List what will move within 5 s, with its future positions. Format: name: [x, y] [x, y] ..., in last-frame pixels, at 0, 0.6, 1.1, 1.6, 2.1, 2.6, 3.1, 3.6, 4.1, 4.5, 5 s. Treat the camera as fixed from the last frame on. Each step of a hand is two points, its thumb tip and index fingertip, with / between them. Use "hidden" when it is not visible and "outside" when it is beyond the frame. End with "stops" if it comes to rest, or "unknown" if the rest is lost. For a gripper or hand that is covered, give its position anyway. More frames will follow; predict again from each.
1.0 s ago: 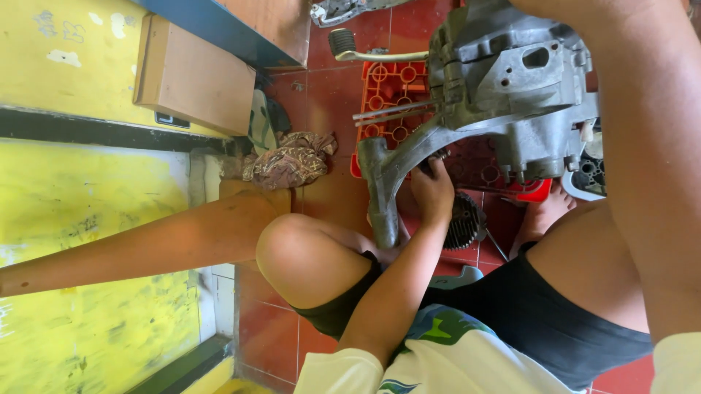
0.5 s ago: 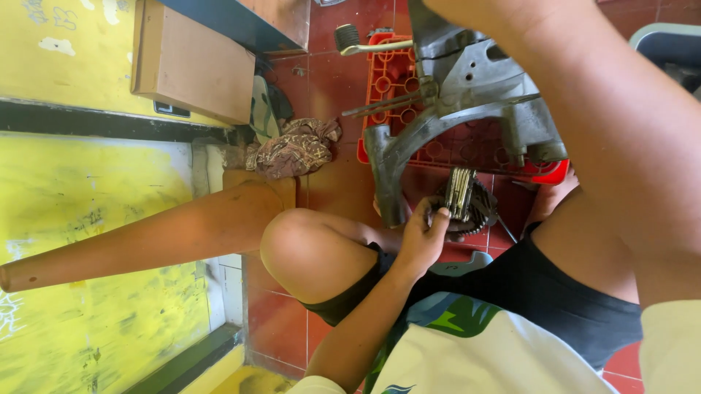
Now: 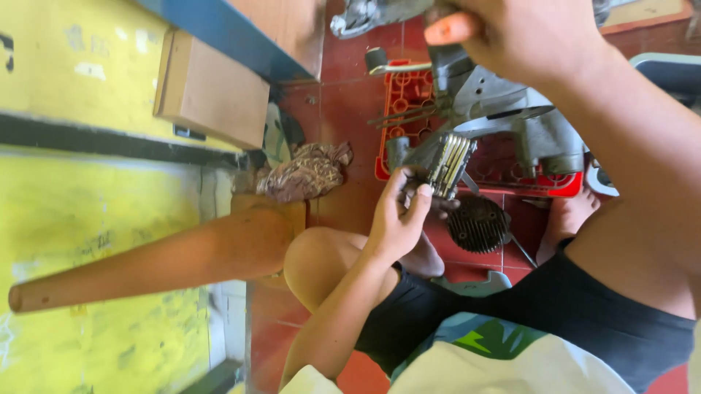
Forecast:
folding hex key multi-tool: [449, 167] [533, 157] [543, 133] [551, 159] [547, 167] [551, 146] [557, 120] [507, 166] [502, 169] [467, 148] [475, 141]
orange-handled screwdriver: [450, 30] [588, 161] [606, 141] [627, 174] [615, 174] [619, 158] [632, 128] [555, 164] [542, 168] [532, 170] [552, 155]
left hand: [428, 187]/[430, 182] [498, 157]/[502, 144] [521, 147]/[527, 112] [534, 194]/[531, 129] [502, 152]/[533, 143] [528, 165]/[533, 119] [530, 173]/[530, 115] [504, 196]/[503, 138] [519, 202]/[525, 142] [474, 116]/[467, 132] [491, 151]/[475, 108]
right hand: [430, 31]/[459, 12] [530, 174]/[532, 139] [540, 159]/[544, 104] [555, 175]/[561, 127] [550, 177]/[556, 123] [548, 176]/[561, 127] [571, 125]/[586, 179] [526, 169]/[519, 205] [523, 156]/[526, 210] [485, 180]/[476, 166] [499, 158]/[491, 159]

